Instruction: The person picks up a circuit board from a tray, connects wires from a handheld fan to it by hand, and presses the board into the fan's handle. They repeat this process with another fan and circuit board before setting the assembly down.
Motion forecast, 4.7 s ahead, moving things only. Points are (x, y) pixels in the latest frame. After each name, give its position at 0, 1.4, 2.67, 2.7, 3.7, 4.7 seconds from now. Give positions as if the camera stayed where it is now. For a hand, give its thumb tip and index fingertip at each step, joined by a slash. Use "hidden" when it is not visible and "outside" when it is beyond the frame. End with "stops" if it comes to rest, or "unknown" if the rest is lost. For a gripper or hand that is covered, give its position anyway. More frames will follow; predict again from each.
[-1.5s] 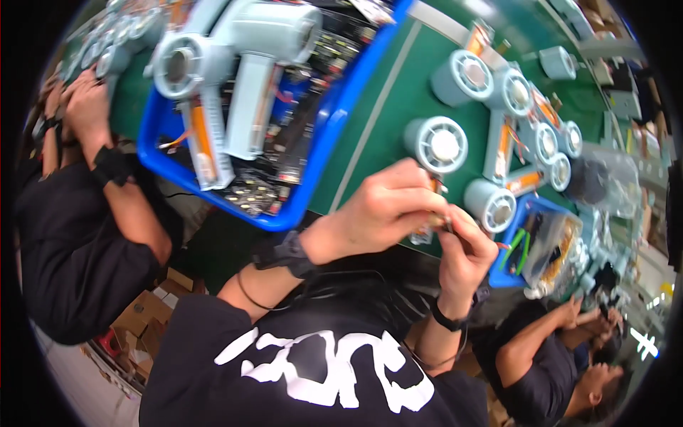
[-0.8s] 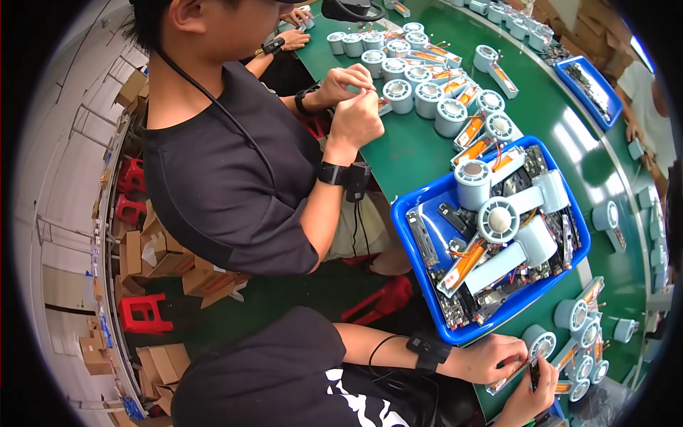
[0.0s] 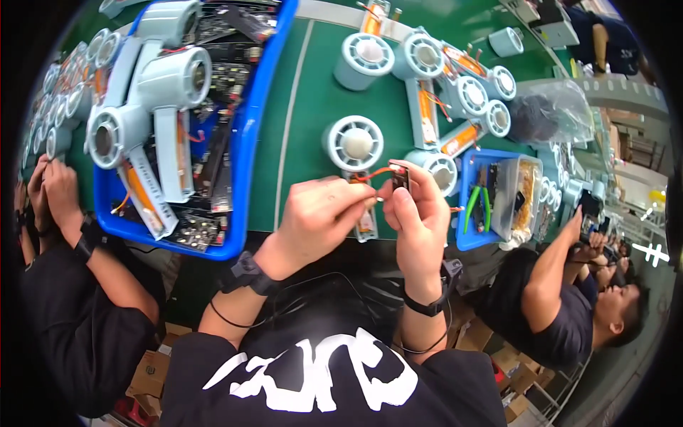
black circuit board: (401, 180) (414, 235) (431, 267) (435, 267) hidden (408, 219)
left hand: (367, 203)/(372, 193) (368, 252)/(375, 241) (376, 291)/(377, 288) (378, 283)/(380, 280) (370, 242)/(371, 238) (390, 214)/(395, 210)
right hand: (388, 193)/(393, 166) (395, 239)/(413, 218) (419, 280)/(438, 254) (419, 277)/(437, 251) (394, 245)/(397, 229) (405, 231)/(412, 213)

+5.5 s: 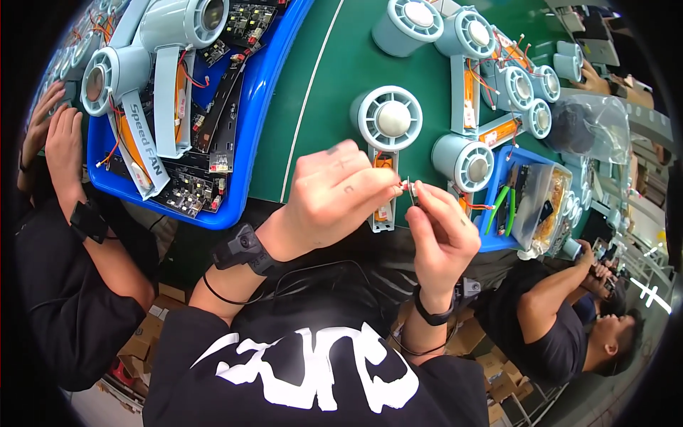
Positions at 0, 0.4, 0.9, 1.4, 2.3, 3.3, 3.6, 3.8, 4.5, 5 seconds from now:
light blue handheld fan: (386, 132) (386, 132) (386, 132) (386, 132) (393, 143) (375, 149) (369, 143) (339, 137) outside (563, 19)
black circuit board: (412, 194) (416, 200) (438, 206) (455, 260) (449, 282) (362, 253) (344, 232) (324, 209) hidden (586, 49)
left hand: (387, 188)/(397, 177) (388, 196)/(405, 187) (396, 203)/(407, 186) (397, 217)/(410, 203) (378, 271)/(402, 244) (319, 247)/(339, 220) (306, 235)/(325, 212) (285, 232)/(303, 215) (281, 251)/(300, 244) (303, 260)/(323, 253)
right hand: (411, 208)/(419, 185) (419, 213)/(421, 190) (440, 218)/(441, 185) (443, 250)/(450, 221) (432, 265)/(443, 238) (358, 220)/(375, 195) (345, 201)/(374, 178) (335, 200)/(364, 179) outside (562, 7)/outside

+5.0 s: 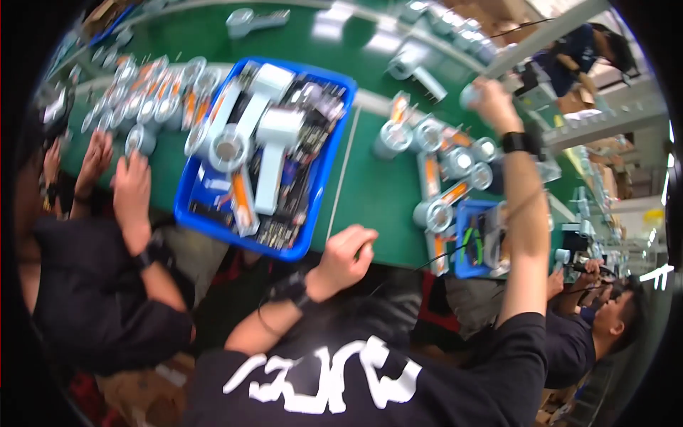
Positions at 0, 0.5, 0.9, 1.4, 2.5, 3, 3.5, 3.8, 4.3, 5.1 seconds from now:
light blue handheld fan: (472, 97) (383, 209) (386, 194) stops
black circuit board: hidden hidden (306, 229) (386, 282) (379, 235) (376, 229) (365, 221) (372, 212) (373, 219) (381, 210)
left hand: (367, 241)/(377, 234) (305, 252)/(302, 233) (304, 254)/(307, 241) (371, 286)/(373, 275) (381, 227)/(380, 218) (376, 217)/(379, 211) (370, 215)/(374, 206) (371, 209)/(376, 201) (371, 206)/(378, 198) (381, 206)/(382, 196)
right hand: (476, 104)/(478, 87) (373, 203)/(396, 197) (413, 213)/(421, 204) (400, 288)/(403, 274) (400, 217)/(400, 208) (392, 220)/(390, 210) (391, 212)/(392, 205) (392, 210)/(393, 201) stops

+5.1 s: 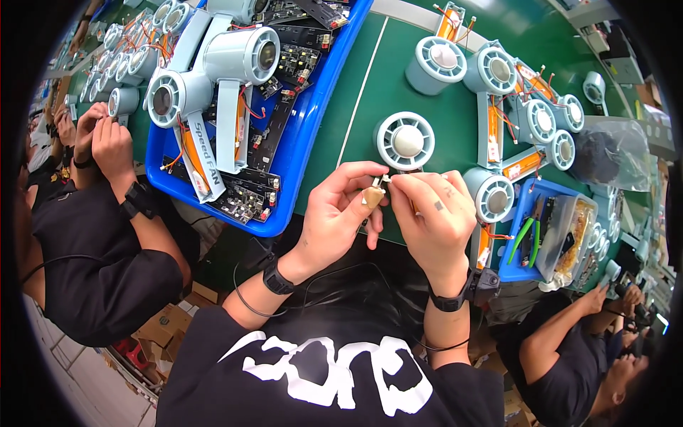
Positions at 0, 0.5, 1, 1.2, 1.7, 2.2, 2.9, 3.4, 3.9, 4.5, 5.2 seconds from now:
black circuit board: (374, 197) (380, 199) (382, 192) (377, 195) (393, 231) (427, 279) (442, 213) (431, 206) (436, 195) (427, 206) (422, 205)
left hand: (372, 193)/(382, 169) (371, 197)/(383, 178) (373, 195)/(388, 180) (371, 199)/(387, 184) (389, 223)/(392, 209) (409, 251)/(421, 238) (413, 203)/(420, 193) (402, 200)/(404, 187) (401, 205)/(408, 194) (407, 202)/(408, 192) (401, 202)/(405, 193)
right hand: (397, 187)/(399, 182) (400, 194)/(401, 186) (394, 195)/(397, 178) (393, 199)/(392, 180) (385, 251)/(398, 236) (422, 281)/(429, 262) (438, 218)/(446, 191) (425, 215)/(432, 190) (420, 200)/(431, 172) (417, 214)/(430, 192) (409, 213)/(423, 190)

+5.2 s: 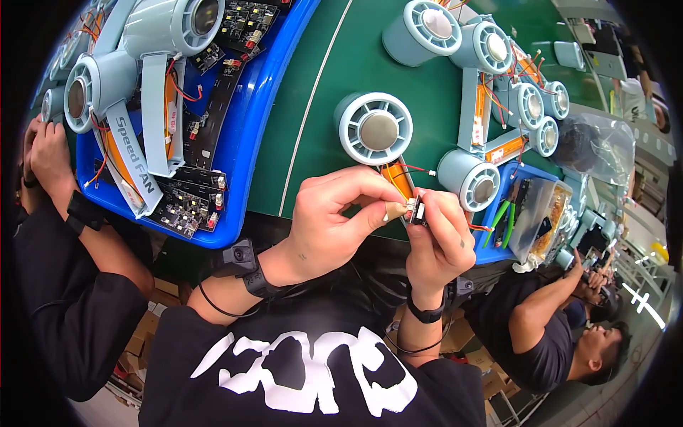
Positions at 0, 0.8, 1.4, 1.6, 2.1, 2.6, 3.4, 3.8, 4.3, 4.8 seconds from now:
black circuit board: (417, 211) (407, 214) (411, 206) (408, 204) (381, 273) (390, 311) (410, 220) (406, 214) (404, 215) (395, 215)
left hand: (391, 208)/(396, 198) (389, 207)/(391, 191) (388, 206)/(385, 192) (386, 208)/(383, 195) (327, 286)/(328, 271) (328, 334)/(327, 325) (389, 213)/(388, 205) (380, 211)/(382, 201) (378, 212)/(379, 205) (375, 215)/(373, 207)
right hand: (400, 221)/(420, 193) (385, 231)/(407, 195) (385, 221)/(407, 192) (383, 218)/(403, 189) (365, 287)/(387, 257) (380, 318)/(396, 291) (384, 229)/(407, 208) (384, 224)/(405, 204) (382, 225)/(398, 206) (375, 225)/(393, 207)

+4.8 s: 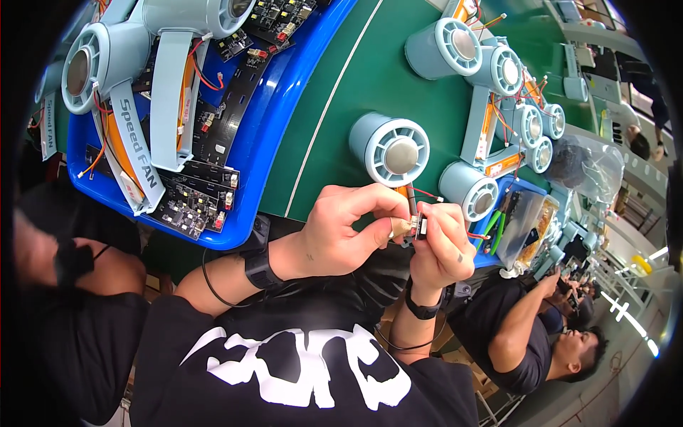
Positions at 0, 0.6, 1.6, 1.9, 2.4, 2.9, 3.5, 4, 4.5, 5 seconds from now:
black circuit board: (419, 226) (402, 234) (395, 351) (411, 301) (428, 235) (411, 249) (488, 276) (470, 300) (457, 254) (458, 231)
left hand: (403, 226)/(400, 218) (384, 230)/(401, 217) (373, 357)/(389, 363) (398, 321)/(421, 301) (411, 231)/(427, 215) (395, 246)/(411, 237) (408, 278)/(422, 256) (437, 303)/(458, 296) (433, 252)/(450, 250) (422, 226)/(438, 222)
right hand: (397, 235)/(420, 220) (385, 250)/(405, 225) (402, 365)/(399, 335) (414, 283)/(418, 256) (417, 242)/(428, 223) (408, 254)/(411, 239) (462, 270)/(484, 257) (461, 303)/(468, 282) (452, 262)/(465, 241) (439, 235)/(465, 211)

